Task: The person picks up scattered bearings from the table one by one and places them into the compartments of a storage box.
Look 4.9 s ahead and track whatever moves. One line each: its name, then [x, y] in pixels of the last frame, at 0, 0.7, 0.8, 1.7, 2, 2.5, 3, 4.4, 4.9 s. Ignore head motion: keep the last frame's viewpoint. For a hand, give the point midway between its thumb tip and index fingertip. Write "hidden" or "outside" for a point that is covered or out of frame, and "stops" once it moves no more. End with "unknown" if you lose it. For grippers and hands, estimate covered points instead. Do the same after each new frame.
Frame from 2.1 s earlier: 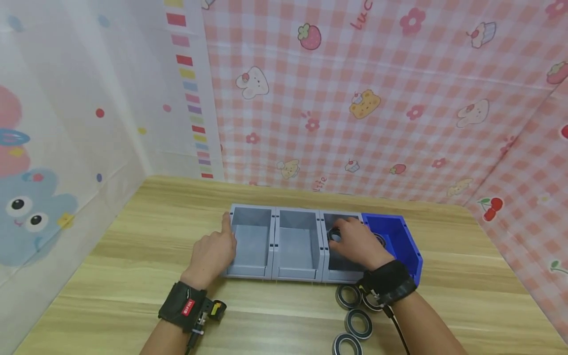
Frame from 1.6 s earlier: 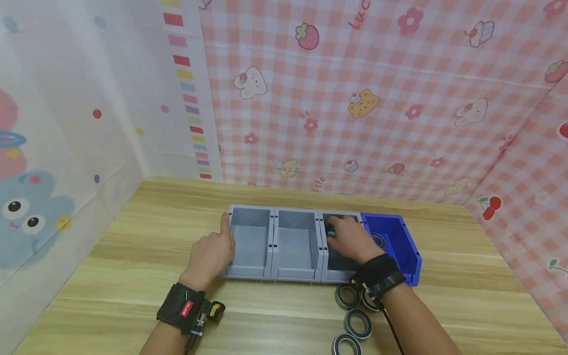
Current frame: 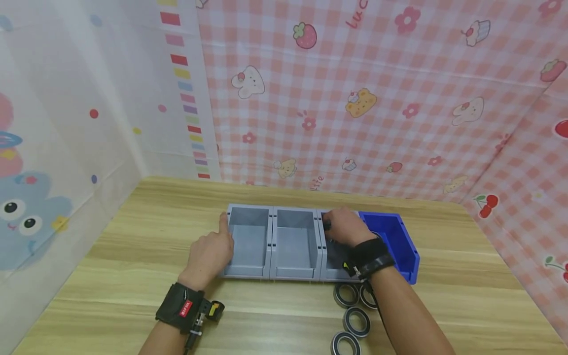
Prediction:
right hand: [322, 228] [323, 226] [324, 227] [325, 230] [336, 237] [357, 268] [365, 284] [359, 295] [360, 295]

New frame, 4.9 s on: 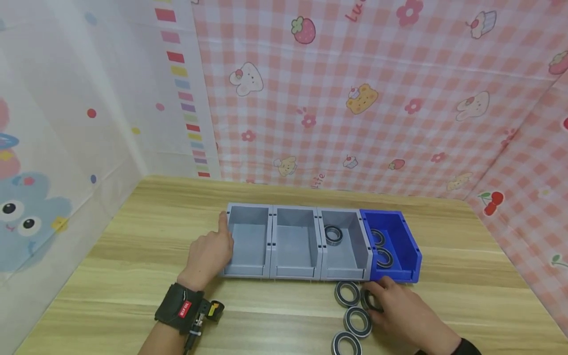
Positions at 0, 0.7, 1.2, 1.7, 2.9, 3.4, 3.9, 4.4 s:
black and silver bearing: [375, 300] [353, 274] [340, 257] [336, 252] stops
right hand: [360, 294] [339, 269] [328, 252] [326, 246] [325, 249] [326, 248] [341, 287] [336, 334]

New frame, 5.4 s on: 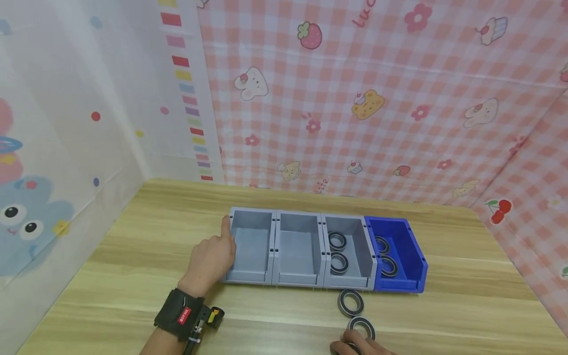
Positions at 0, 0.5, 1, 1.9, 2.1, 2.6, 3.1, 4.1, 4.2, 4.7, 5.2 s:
gray and blue storage box: [323, 250] [326, 251] [337, 252] [342, 253] stops
black and silver bearing: [336, 241] [339, 241] [349, 241] [354, 241] stops
black and silver bearing: [338, 262] [341, 262] [352, 264] [357, 263] stops
black and silver bearing: [350, 349] [350, 349] [341, 347] [322, 290] [318, 278] [313, 254] [309, 247] [305, 244] stops
left hand: [231, 225] [233, 226] [242, 228] [246, 231] stops
right hand: [325, 354] outside outside [310, 287] [307, 274] [302, 251] [300, 245] [303, 245] stops

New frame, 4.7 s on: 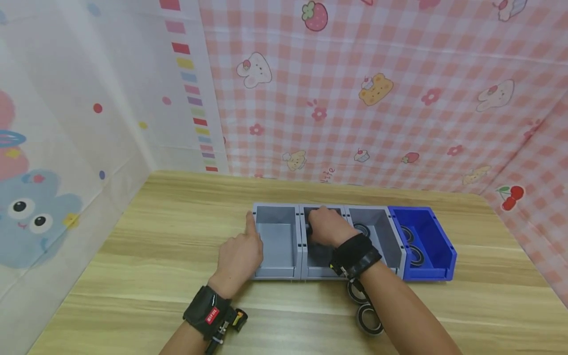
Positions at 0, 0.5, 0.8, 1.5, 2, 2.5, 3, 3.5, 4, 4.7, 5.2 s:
black and silver bearing: [370, 319] [370, 319] [370, 319] [370, 319] [370, 319] [370, 318] [369, 318] [368, 319] [368, 321] [347, 306] [327, 273]
right hand: [310, 234] [310, 232] [310, 229] [310, 231] [318, 250] [340, 294] [355, 314] [355, 317] [355, 318] [334, 301] [315, 267]

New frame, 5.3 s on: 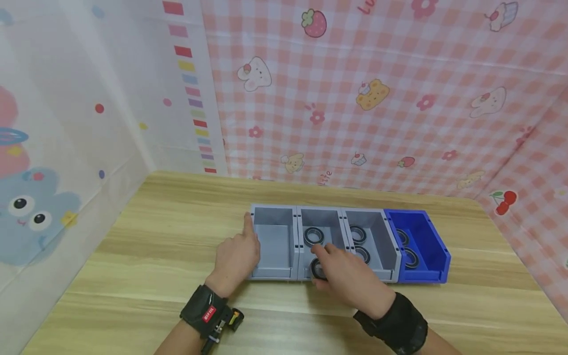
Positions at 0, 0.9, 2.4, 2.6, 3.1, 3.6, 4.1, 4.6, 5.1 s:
black and silver bearing: [320, 269] [313, 253] stops
left hand: [250, 222] [251, 222] [250, 222] [250, 221] [252, 222] [254, 221] [315, 248] [361, 292] [367, 294]
right hand: [309, 263] [306, 247] [314, 243] [334, 238] [387, 235] [388, 246] stops

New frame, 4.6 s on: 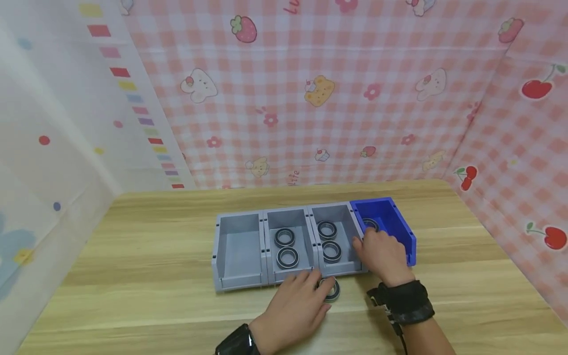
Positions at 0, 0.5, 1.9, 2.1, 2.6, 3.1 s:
black and silver bearing: [328, 290] [331, 286] [310, 298] [278, 276] [248, 253] [244, 247]
left hand: [328, 288] [335, 288] [312, 294] [284, 273] [255, 249] [246, 244]

